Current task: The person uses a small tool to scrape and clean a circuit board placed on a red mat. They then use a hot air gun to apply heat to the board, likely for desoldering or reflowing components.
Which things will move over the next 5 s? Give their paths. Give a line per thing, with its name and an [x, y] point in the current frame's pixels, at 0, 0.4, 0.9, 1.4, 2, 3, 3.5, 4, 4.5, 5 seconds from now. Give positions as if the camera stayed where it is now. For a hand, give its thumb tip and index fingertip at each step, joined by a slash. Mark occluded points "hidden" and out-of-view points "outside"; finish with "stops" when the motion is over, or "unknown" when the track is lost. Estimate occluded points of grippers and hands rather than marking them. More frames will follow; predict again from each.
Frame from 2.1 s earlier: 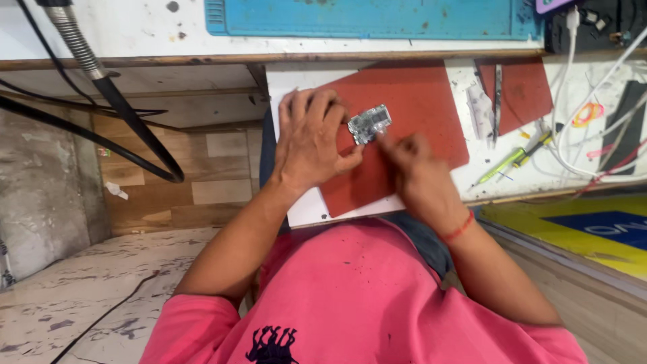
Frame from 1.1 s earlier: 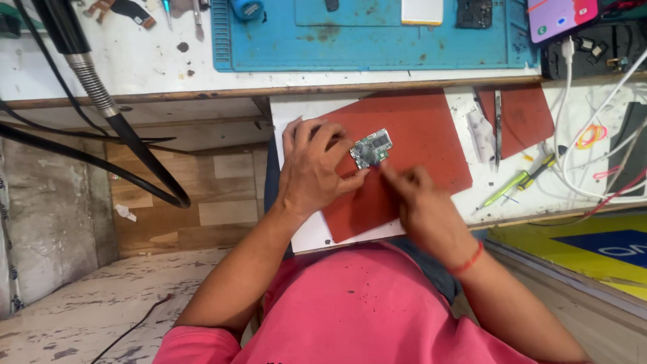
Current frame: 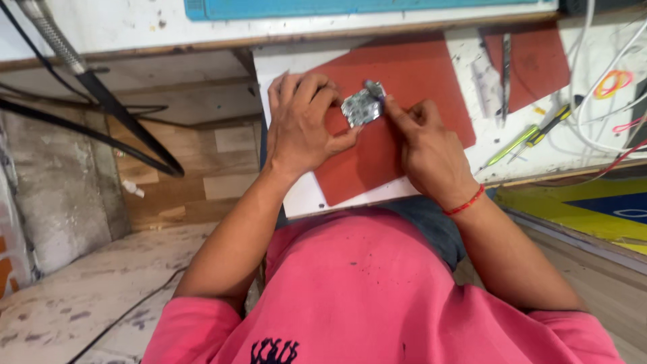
small cleaning brush: [379, 93] [376, 99] [378, 88] [380, 86] [360, 114] [373, 108] [383, 103] [386, 88] [373, 112] [367, 120]
left hand: [355, 131]/[337, 107] [356, 132]/[337, 108] [356, 131]/[338, 108] [355, 131]/[339, 102] [355, 128]/[341, 99] [356, 131]/[344, 101] [362, 132]/[349, 102] stops
right hand: [405, 144]/[381, 113] [404, 138]/[383, 108] [400, 138]/[380, 108] [399, 134]/[381, 108] [395, 135]/[375, 111] [406, 138]/[387, 109] [404, 132]/[389, 104] [408, 140]/[388, 108] [400, 143]/[380, 114] [406, 145]/[382, 114]

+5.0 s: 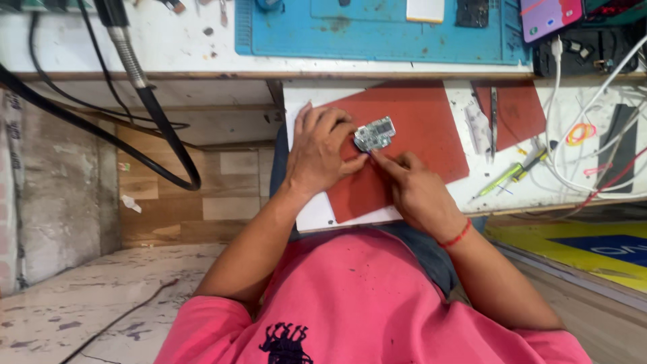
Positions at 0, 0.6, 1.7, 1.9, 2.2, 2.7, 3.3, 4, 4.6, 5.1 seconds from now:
small cleaning brush: [367, 148] [373, 119] [363, 144] [362, 141] [376, 141] [383, 123] [371, 138] [368, 140] [372, 136] [377, 134]
right hand: [402, 172]/[381, 143] [401, 172]/[385, 141] [396, 166]/[375, 139] [394, 166]/[374, 138] [400, 163]/[384, 136] [400, 160]/[385, 134] [402, 159]/[381, 129] [396, 167]/[377, 136] stops

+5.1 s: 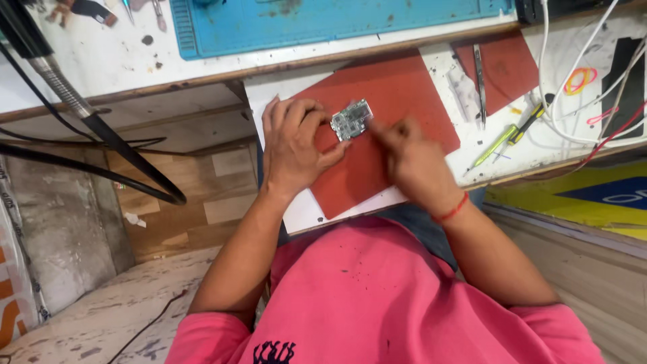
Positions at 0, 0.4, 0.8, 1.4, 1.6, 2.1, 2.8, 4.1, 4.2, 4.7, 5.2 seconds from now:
small cleaning brush: [363, 116] [349, 132] [362, 97] [346, 133] [351, 126] [338, 123] [354, 120] [346, 129] [364, 115] [367, 100] [367, 104]
right hand: [386, 149]/[365, 123] [387, 156]/[361, 129] [386, 144]/[365, 119] [388, 155]/[361, 130] [386, 151]/[362, 122] [370, 154]/[347, 125] [383, 148]/[362, 121] [386, 156]/[366, 131] [388, 150]/[369, 122] [390, 145]/[369, 118] [390, 148]/[371, 124]

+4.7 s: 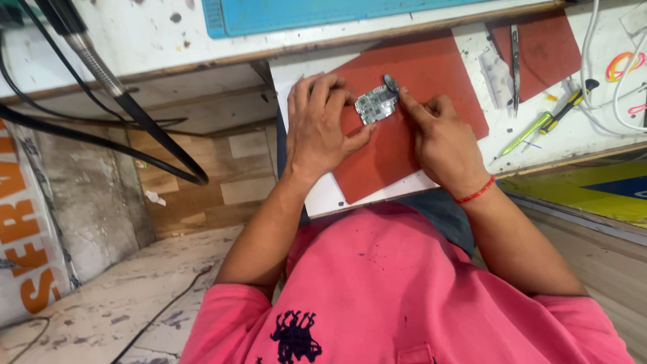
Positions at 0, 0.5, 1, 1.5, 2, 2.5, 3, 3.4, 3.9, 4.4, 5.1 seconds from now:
small cleaning brush: [393, 85] [393, 89] [387, 88] [392, 94] [393, 95] [388, 92] [382, 103] [388, 87] [383, 88] [385, 101] [390, 87]

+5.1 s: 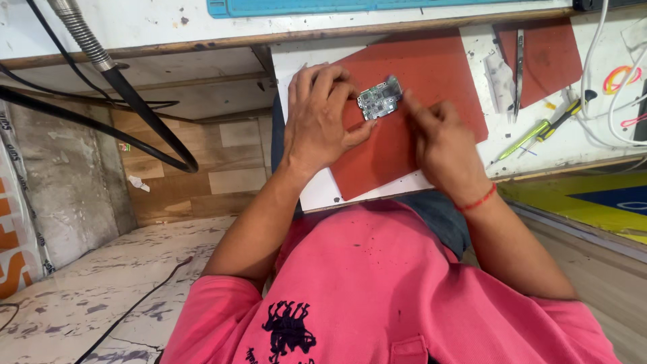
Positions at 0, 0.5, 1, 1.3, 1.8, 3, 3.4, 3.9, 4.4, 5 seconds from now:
small cleaning brush: [397, 88] [383, 118] [380, 116] [396, 84] [393, 88] [392, 110] [373, 114] [378, 106] [383, 107] [383, 108]
left hand: [371, 132]/[355, 103] [369, 133]/[353, 92] [373, 129]/[361, 91] [372, 127]/[359, 96] [371, 126]/[360, 93] [373, 127]/[359, 91] [371, 129]/[355, 99] stops
right hand: [417, 139]/[403, 109] [402, 155]/[380, 118] [411, 144]/[395, 117] [418, 140]/[400, 108] [413, 137]/[402, 101] [406, 134]/[395, 105] [412, 145]/[391, 112] [406, 129]/[391, 100] [407, 138]/[388, 105] [412, 135]/[390, 103]

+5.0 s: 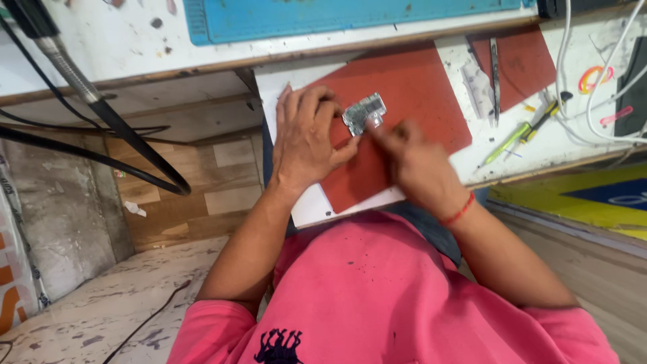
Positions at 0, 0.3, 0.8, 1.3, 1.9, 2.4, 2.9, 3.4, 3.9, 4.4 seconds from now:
small cleaning brush: [365, 121] [354, 131] [365, 123] [377, 107] [356, 111] [372, 132] [371, 126] [351, 126] [350, 123] [364, 121]
right hand: [396, 147]/[372, 117] [394, 150]/[367, 122] [392, 153]/[370, 122] [402, 160]/[382, 126] [388, 160]/[369, 127] [395, 154]/[378, 121] [394, 158]/[379, 128] [396, 158]/[370, 131] [388, 144]/[364, 116] [389, 146]/[365, 120]

